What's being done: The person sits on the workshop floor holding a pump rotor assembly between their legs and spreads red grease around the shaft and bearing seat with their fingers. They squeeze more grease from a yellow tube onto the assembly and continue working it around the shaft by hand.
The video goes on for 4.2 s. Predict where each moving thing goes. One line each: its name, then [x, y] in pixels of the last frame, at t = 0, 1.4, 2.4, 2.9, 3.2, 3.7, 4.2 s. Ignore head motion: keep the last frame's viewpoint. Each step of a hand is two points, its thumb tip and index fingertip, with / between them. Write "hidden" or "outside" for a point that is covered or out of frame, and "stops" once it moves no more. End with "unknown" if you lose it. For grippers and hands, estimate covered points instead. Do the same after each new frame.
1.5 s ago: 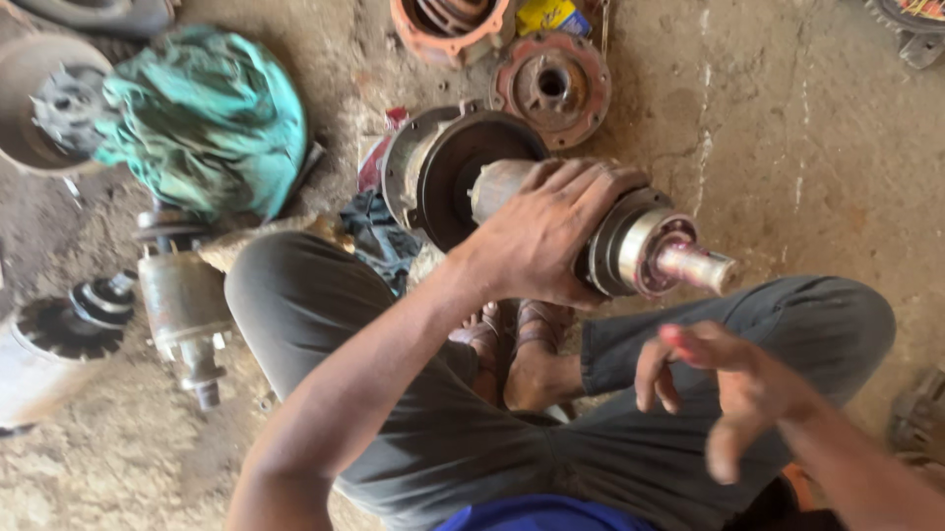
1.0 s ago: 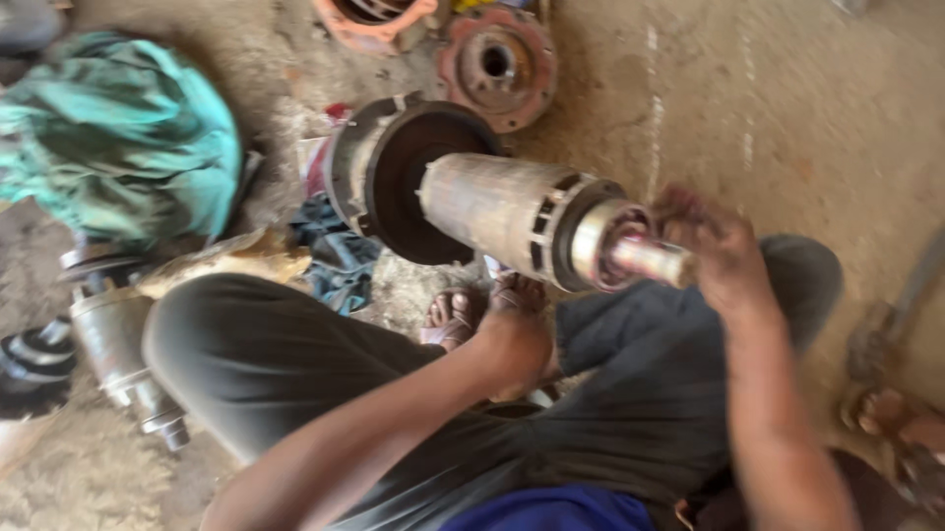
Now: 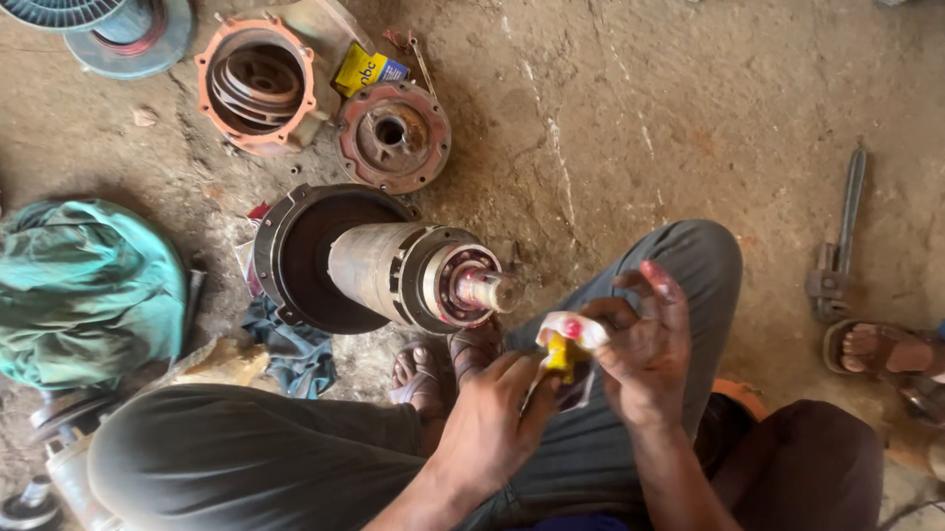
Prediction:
yellow and blue grease pouch with spout: [567, 358] [555, 412] [528, 368] [543, 405] [518, 410] [533, 445] [552, 429]
left hand: [547, 387]/[542, 379] [528, 370]/[514, 387] [538, 438]/[511, 383] [538, 422]/[518, 405] [510, 431]/[500, 396] [512, 444]/[511, 430] [544, 428]/[540, 403]
right hand: [599, 347]/[648, 269] [603, 381]/[617, 284] [562, 381]/[627, 301] [557, 406]/[619, 334] [558, 414]/[611, 337] [567, 420]/[636, 352] [581, 409]/[648, 344]

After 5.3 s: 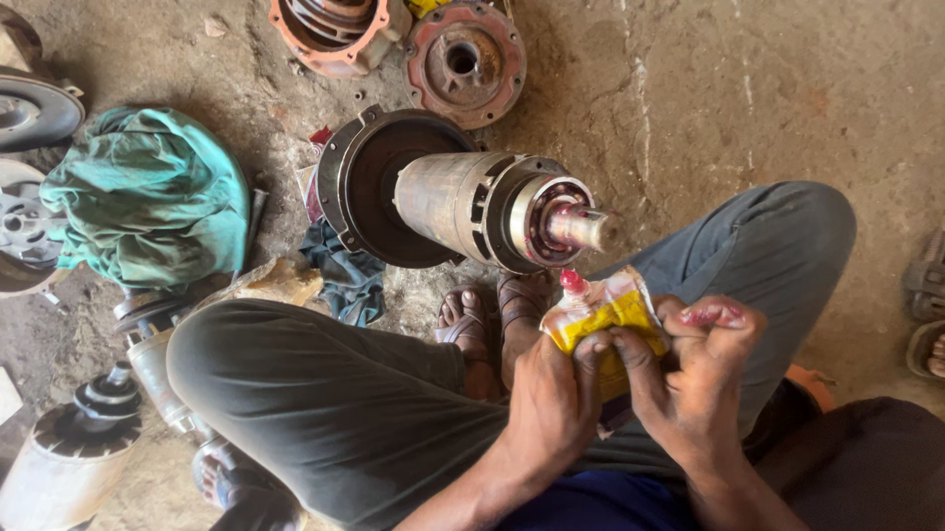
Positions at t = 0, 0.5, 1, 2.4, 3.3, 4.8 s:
yellow and blue grease pouch with spout: [605, 342] [614, 354] [621, 356] [611, 342] [613, 343] [609, 331]
left hand: [595, 339]/[589, 313] [608, 358]/[607, 332] [608, 362]/[611, 337] [570, 330]/[599, 340] [580, 348]/[618, 340] [586, 313]/[590, 291]
right hand: [622, 336]/[661, 320] [633, 356]/[709, 324] [624, 353]/[650, 330] [596, 348]/[663, 321] [606, 346]/[646, 320] [621, 310]/[674, 262]

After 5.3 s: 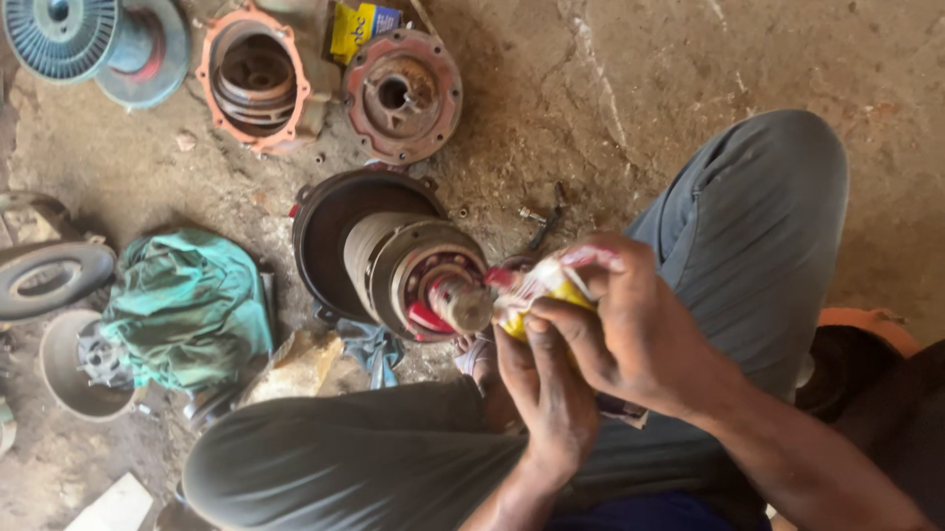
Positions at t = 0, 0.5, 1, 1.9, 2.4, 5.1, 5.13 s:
yellow and blue grease pouch with spout: [564, 313] [599, 317] [637, 316] [615, 327] [645, 283] hidden hidden
left hand: [532, 320]/[538, 283] [574, 330]/[610, 315] [611, 336]/[627, 299] [595, 350]/[611, 308] [620, 285]/[633, 247] [258, 2]/outside [273, 20]/[260, 16]
right hand: [545, 313]/[581, 254] [588, 335]/[610, 262] [619, 338]/[632, 265] [605, 342]/[591, 262] [647, 274]/[659, 213] unknown

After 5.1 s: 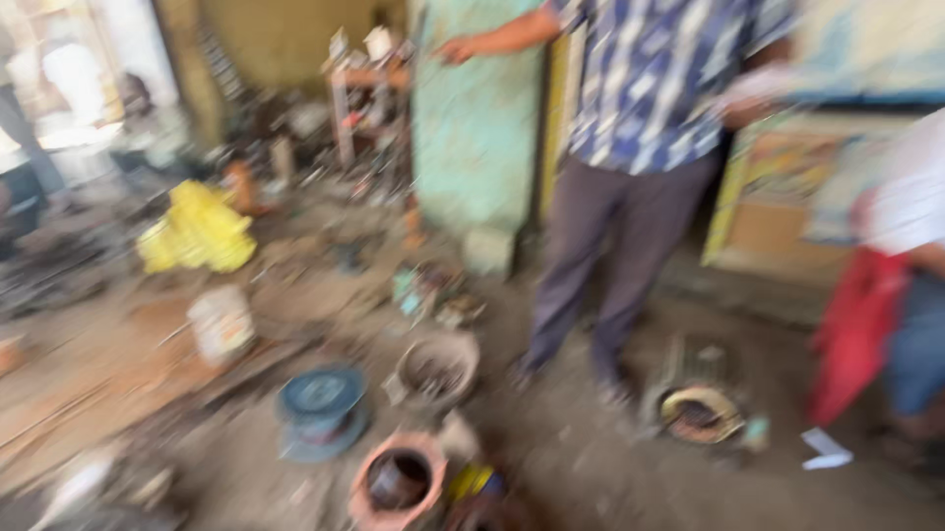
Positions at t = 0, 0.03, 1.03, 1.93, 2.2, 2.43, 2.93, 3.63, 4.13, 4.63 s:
left hand: [408, 436]/[399, 431] [410, 449]/[401, 444] outside outside outside outside outside outside outside outside

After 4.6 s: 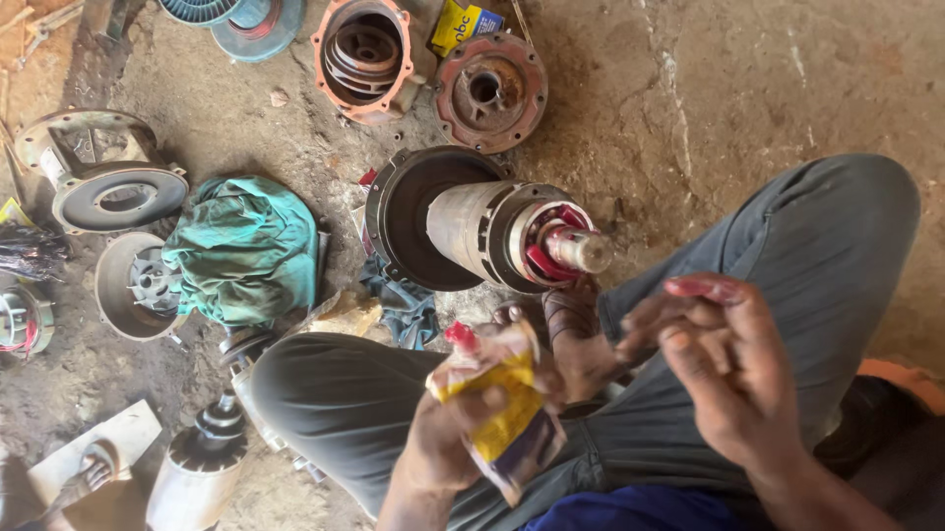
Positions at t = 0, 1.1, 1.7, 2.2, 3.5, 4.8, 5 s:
yellow and blue grease pouch with spout: [495, 410] [418, 249] [387, 300] [431, 250] [390, 238] [442, 351] [595, 406]
left hand: [494, 402]/[518, 341] [446, 270]/[409, 230] [433, 294]/[416, 276] [424, 190]/[412, 244] [517, 184]/[464, 225] [464, 320]/[435, 328] [604, 435]/[553, 360]
right hand: [672, 333]/[667, 284] [669, 257]/[615, 266] [631, 261]/[606, 270] [637, 256]/[603, 272] [611, 272]/[598, 277] [614, 298]/[614, 278] [636, 431]/[644, 309]

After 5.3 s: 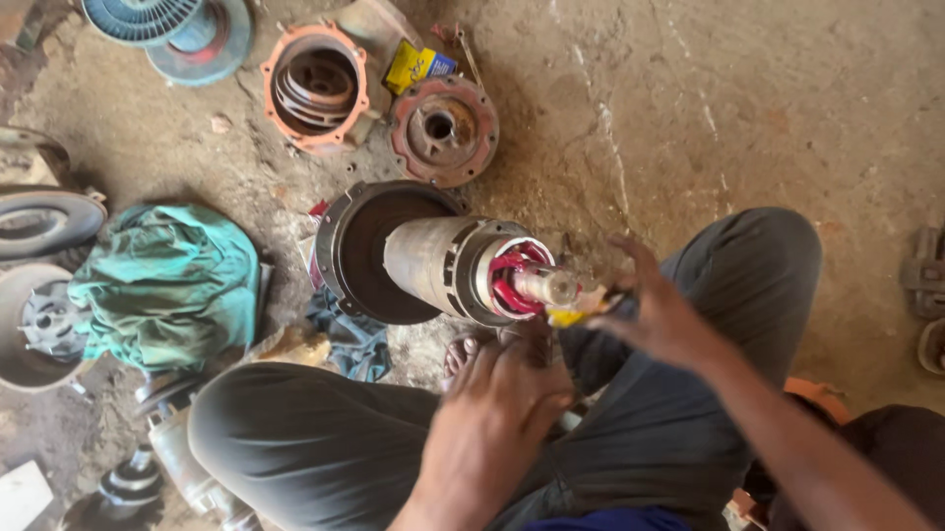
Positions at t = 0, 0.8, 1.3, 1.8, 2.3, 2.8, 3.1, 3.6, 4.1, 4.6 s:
metal pump rotor assembly with shaft and bearing: [436, 261] [446, 260] [449, 255] [451, 256] [457, 253] stops
yellow and blue grease pouch with spout: [588, 307] [580, 200] stops
left hand: [561, 400]/[514, 345] [551, 312]/[513, 204] [524, 326]/[544, 202] [551, 295]/[492, 209] [539, 315]/[531, 191] [532, 311]/[528, 187] [536, 311]/[523, 183] stops
right hand: [587, 324]/[608, 238] [594, 304]/[635, 240] [576, 382]/[586, 301] [610, 312]/[607, 313] [592, 317]/[590, 301] [605, 356]/[615, 278] [604, 390]/[592, 278] [581, 377]/[589, 275] [569, 386]/[573, 254] [590, 358]/[586, 263]

